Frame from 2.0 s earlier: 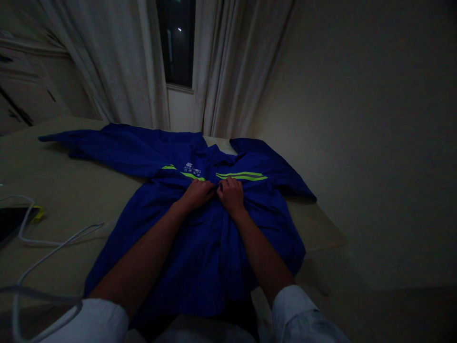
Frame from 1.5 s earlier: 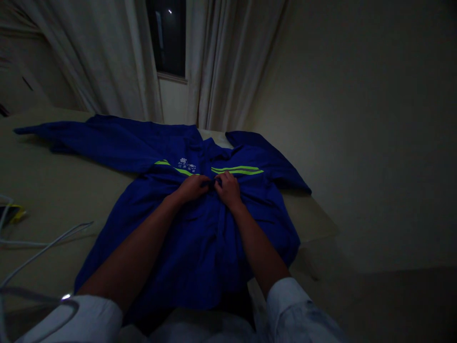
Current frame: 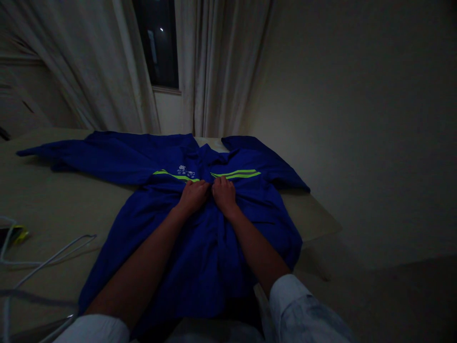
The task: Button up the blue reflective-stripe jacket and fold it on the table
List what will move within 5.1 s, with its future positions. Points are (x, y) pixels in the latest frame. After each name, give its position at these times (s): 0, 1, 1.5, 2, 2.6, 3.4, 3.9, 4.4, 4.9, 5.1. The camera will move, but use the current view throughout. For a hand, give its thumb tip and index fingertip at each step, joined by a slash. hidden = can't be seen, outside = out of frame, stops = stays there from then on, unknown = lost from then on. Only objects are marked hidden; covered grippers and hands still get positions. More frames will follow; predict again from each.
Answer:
left hand: (207, 190)/(207, 191) (209, 192)/(211, 190) (208, 193)/(209, 192) (209, 192)/(211, 191) (205, 192)/(212, 188) (205, 189)/(209, 194) (212, 191)/(213, 191) (206, 201)/(204, 200) stops
right hand: (216, 184)/(215, 183) (216, 190)/(215, 188) (216, 188)/(215, 187) (216, 191)/(214, 190) (218, 187)/(218, 187) (210, 202)/(216, 199) (217, 190)/(215, 193) (211, 199)/(212, 195) (215, 198)/(215, 196) (215, 200)/(216, 197)

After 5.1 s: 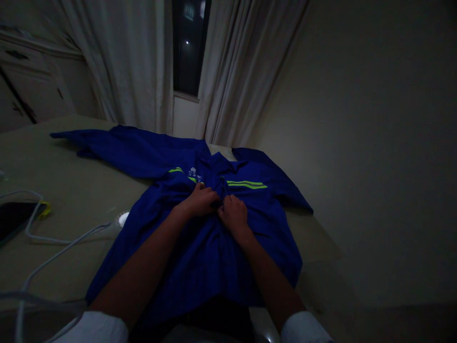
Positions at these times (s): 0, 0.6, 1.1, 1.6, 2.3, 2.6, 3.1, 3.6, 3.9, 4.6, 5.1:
left hand: (214, 206)/(215, 205) (213, 208)/(214, 208) (215, 210)/(217, 210) (215, 209)/(217, 209) (212, 207)/(217, 208) (211, 207)/(217, 208) (211, 205)/(221, 202) (216, 197)/(222, 198) (230, 215)/(229, 207) (220, 223)/(217, 224) (220, 224)/(220, 223)
right hand: (223, 207)/(224, 204) (223, 209)/(223, 206) (222, 212)/(221, 212) (222, 211)/(222, 210) (222, 210)/(221, 209) (222, 210)/(222, 209) (236, 209)/(232, 204) (229, 210)/(227, 212) (233, 209)/(230, 212) (225, 219)/(226, 217) (227, 219)/(227, 216)

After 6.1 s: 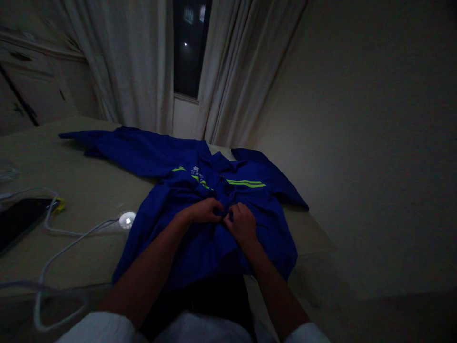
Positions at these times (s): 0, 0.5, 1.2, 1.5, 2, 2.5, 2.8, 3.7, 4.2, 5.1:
blue jacket with reflective stripes: (215, 205) (214, 205) (214, 205) (214, 205) (216, 206) (217, 201) (217, 199) (220, 192) (218, 197) (217, 198)
left hand: (220, 219)/(221, 218) (219, 221)/(223, 218) (220, 222)/(224, 220) (221, 222)/(224, 220) (228, 226)/(233, 213) (216, 187)/(219, 184) (229, 168)/(228, 154) unknown
right hand: (229, 214)/(228, 212) (230, 221)/(229, 220) (229, 224)/(227, 222) (230, 221)/(228, 220) (241, 213)/(241, 214) (257, 192)/(256, 188) (252, 197)/(251, 192) (254, 194)/(253, 190) (246, 190)/(245, 189) (225, 184)/(224, 181)

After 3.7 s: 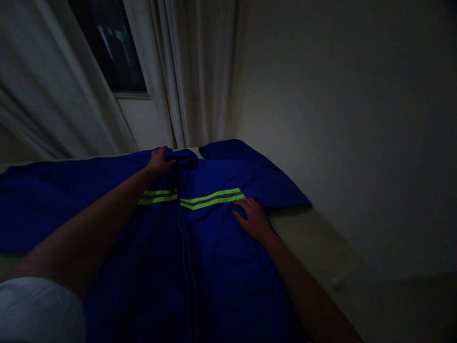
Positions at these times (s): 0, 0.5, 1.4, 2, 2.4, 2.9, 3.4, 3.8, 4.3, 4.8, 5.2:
blue jacket with reflective stripes: (182, 225) (179, 237) (178, 237) (179, 241) (180, 241) (179, 241) stops
right hand: (234, 210)/(232, 204) (216, 216)/(217, 211) (185, 214)/(185, 207) (190, 225)/(195, 223) (190, 219)/(187, 217) (185, 220)/(185, 223) (182, 219)/(183, 217) (180, 218)/(180, 216) (176, 224)/(177, 219) (176, 223)/(170, 222) (178, 225)/(178, 216)

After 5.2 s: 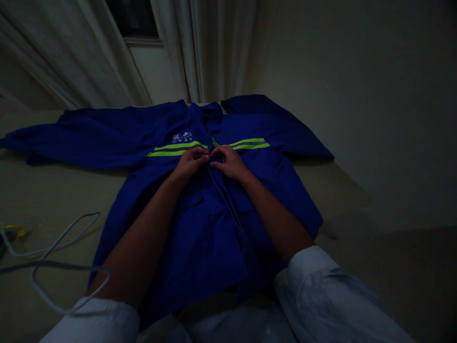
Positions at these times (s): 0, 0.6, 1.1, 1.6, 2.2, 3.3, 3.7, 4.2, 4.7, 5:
left hand: (211, 157)/(208, 154) (201, 158)/(204, 155) (215, 191)/(218, 193) (215, 189)/(217, 192) (214, 189)/(215, 192) (213, 193)/(220, 189) (216, 191)/(218, 189) (217, 193)/(212, 187) (215, 188)/(208, 183) (215, 187)/(207, 182)
right hand: (211, 164)/(211, 156) (221, 186)/(224, 183) (227, 190)/(230, 187) (225, 192)/(226, 190) (223, 190)/(224, 190) (221, 188)/(224, 194) (220, 191)/(220, 190) (221, 191)/(216, 190) (217, 193)/(213, 192) (216, 194)/(215, 194)

